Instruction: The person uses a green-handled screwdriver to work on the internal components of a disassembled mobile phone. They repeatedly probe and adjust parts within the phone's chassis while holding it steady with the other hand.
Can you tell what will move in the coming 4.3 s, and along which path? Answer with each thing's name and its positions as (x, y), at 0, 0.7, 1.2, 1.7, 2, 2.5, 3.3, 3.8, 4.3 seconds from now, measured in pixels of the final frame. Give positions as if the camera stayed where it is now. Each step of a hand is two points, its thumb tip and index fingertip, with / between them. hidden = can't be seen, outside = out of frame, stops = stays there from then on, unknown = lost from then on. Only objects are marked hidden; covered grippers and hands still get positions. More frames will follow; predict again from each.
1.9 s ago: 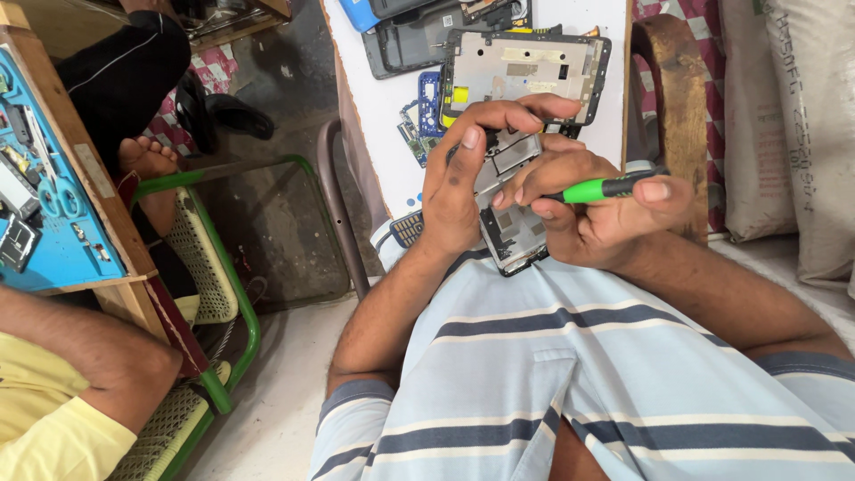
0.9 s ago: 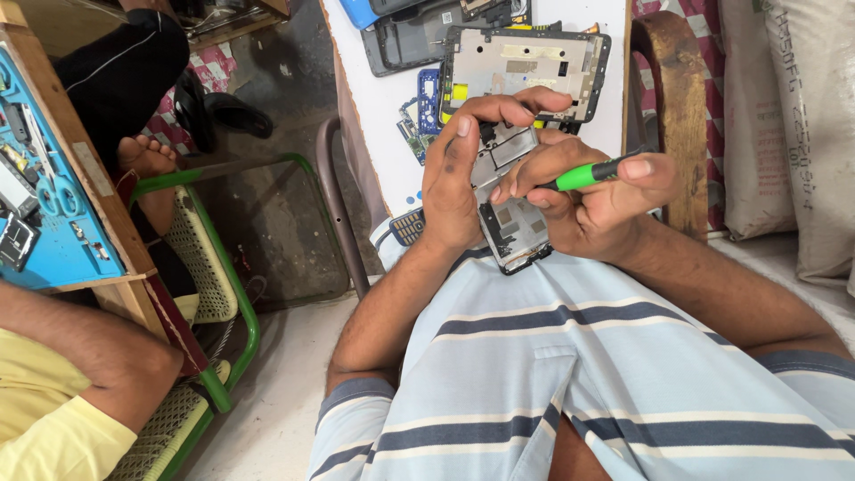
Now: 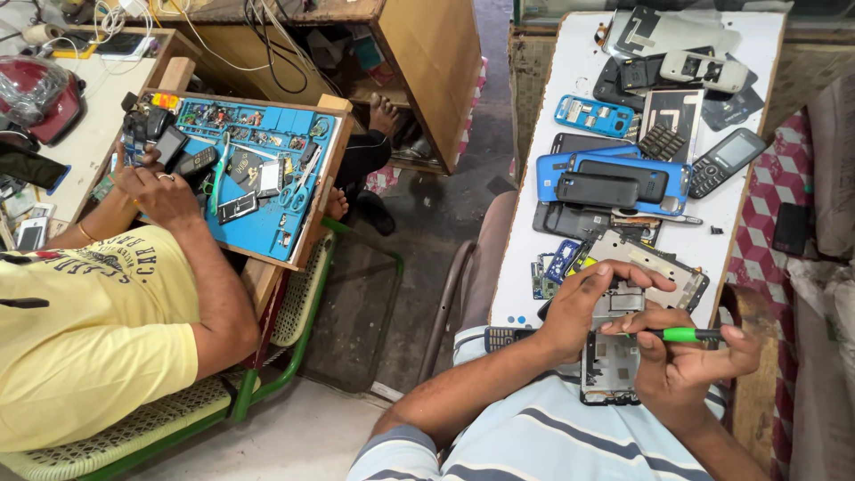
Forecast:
left hand: (602, 264)/(639, 291) (604, 263)/(643, 288) (618, 273)/(649, 289) (620, 277)/(650, 293) (619, 274)/(651, 288) (607, 264)/(650, 286) (590, 264)/(649, 286) (585, 258)/(645, 284) (591, 264)/(647, 283)
right hand: (639, 332)/(694, 324) (648, 332)/(711, 310) (628, 341)/(701, 335) (625, 343)/(700, 337) (621, 343)/(719, 336) (623, 339)/(717, 318) (630, 337)/(712, 322) (628, 336)/(712, 312) (640, 333)/(732, 315)

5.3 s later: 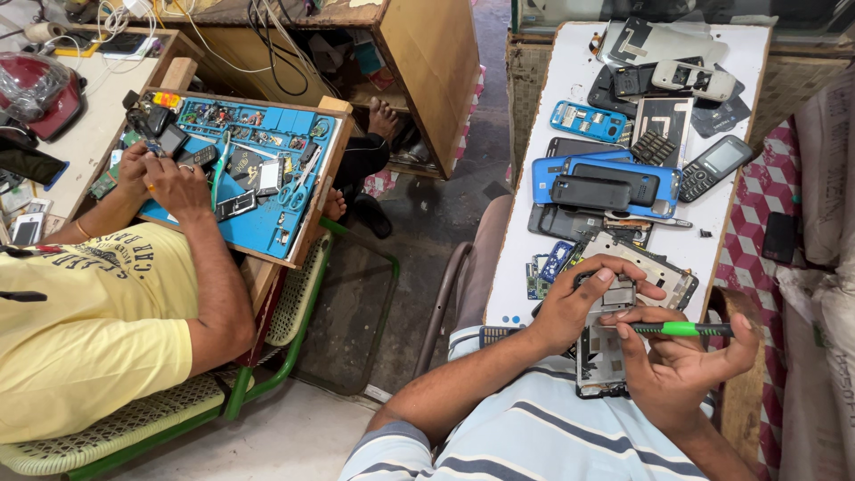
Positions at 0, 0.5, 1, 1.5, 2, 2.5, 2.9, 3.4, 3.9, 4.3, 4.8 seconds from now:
green and black screwdriver: (675, 329) (671, 329) (667, 334) (656, 345) (670, 336) (667, 340) (666, 341) (664, 340) (672, 336) (668, 336) (678, 334)
right hand: (625, 328)/(714, 307) (621, 331)/(706, 308) (616, 335)/(697, 315) (607, 342)/(681, 330) (623, 333)/(705, 321) (616, 336)/(693, 325) (614, 337)/(693, 327) (614, 336)/(691, 325) (621, 333)/(711, 318) (617, 335)/(700, 318) (627, 330)/(720, 315)

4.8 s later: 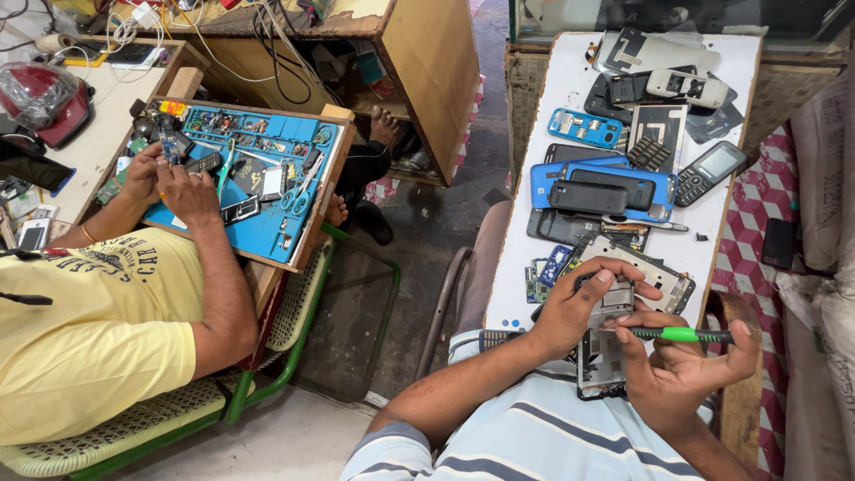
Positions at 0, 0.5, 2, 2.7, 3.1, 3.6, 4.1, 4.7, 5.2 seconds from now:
green and black screwdriver: (675, 334) (669, 333) (665, 323) (675, 313) (676, 314) (680, 311) (671, 315) stops
silver and black phone chassis: (605, 337) (604, 336) (601, 319) (608, 309) stops
left hand: (606, 270)/(634, 282) (605, 270)/(634, 277) (587, 252)/(624, 268) stops
right hand: (625, 331)/(715, 314) (620, 333)/(704, 316) (616, 319)/(700, 310) (622, 313)/(715, 299) (623, 312)/(714, 302) (627, 312)/(722, 296) (619, 314)/(706, 302) (620, 314)/(710, 301) (618, 309)/(702, 303)

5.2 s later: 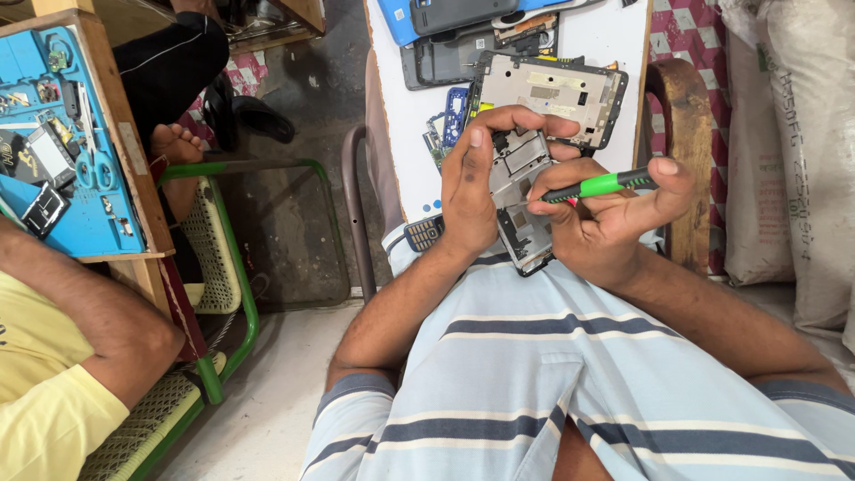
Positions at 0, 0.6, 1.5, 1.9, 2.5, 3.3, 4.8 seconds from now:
right hand: (538, 191)/(628, 161) (534, 198)/(620, 161) (529, 205)/(613, 166) stops

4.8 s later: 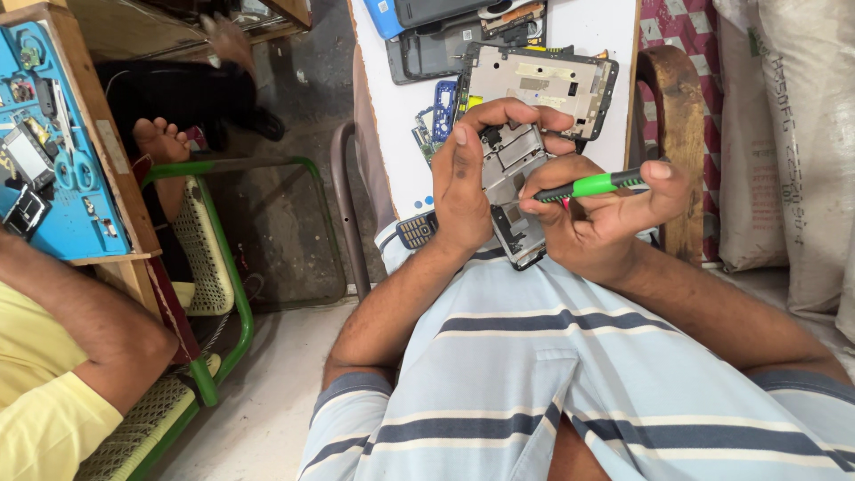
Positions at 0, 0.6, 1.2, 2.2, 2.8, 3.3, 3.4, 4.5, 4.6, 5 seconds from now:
right hand: (529, 200)/(619, 163) (523, 202)/(602, 168) (529, 200)/(628, 151) (520, 203)/(600, 186) (521, 208)/(600, 186) (526, 203)/(614, 165) (531, 201)/(626, 154) (526, 209)/(607, 180) (535, 205)/(620, 170) (522, 207)/(604, 184)

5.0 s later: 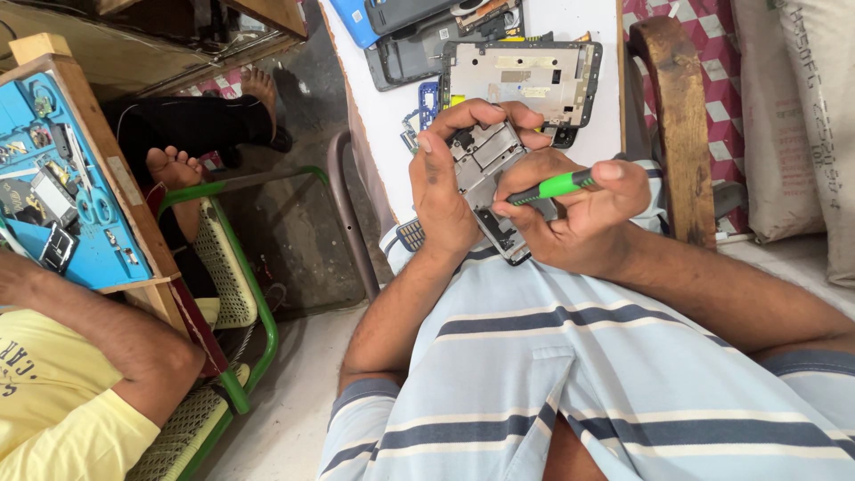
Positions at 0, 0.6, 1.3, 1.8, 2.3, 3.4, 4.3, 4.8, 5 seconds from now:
green and black screwdriver: (554, 187) (563, 172) (562, 171) (569, 167) (559, 181) (560, 177) (556, 183) stops
right hand: (499, 205)/(569, 177) (511, 196)/(587, 151) (510, 196)/(587, 145) (515, 193)/(594, 138) (507, 201)/(574, 170) (509, 203)/(581, 162) (504, 204)/(572, 171) (501, 203)/(579, 160) (502, 205)/(574, 170)

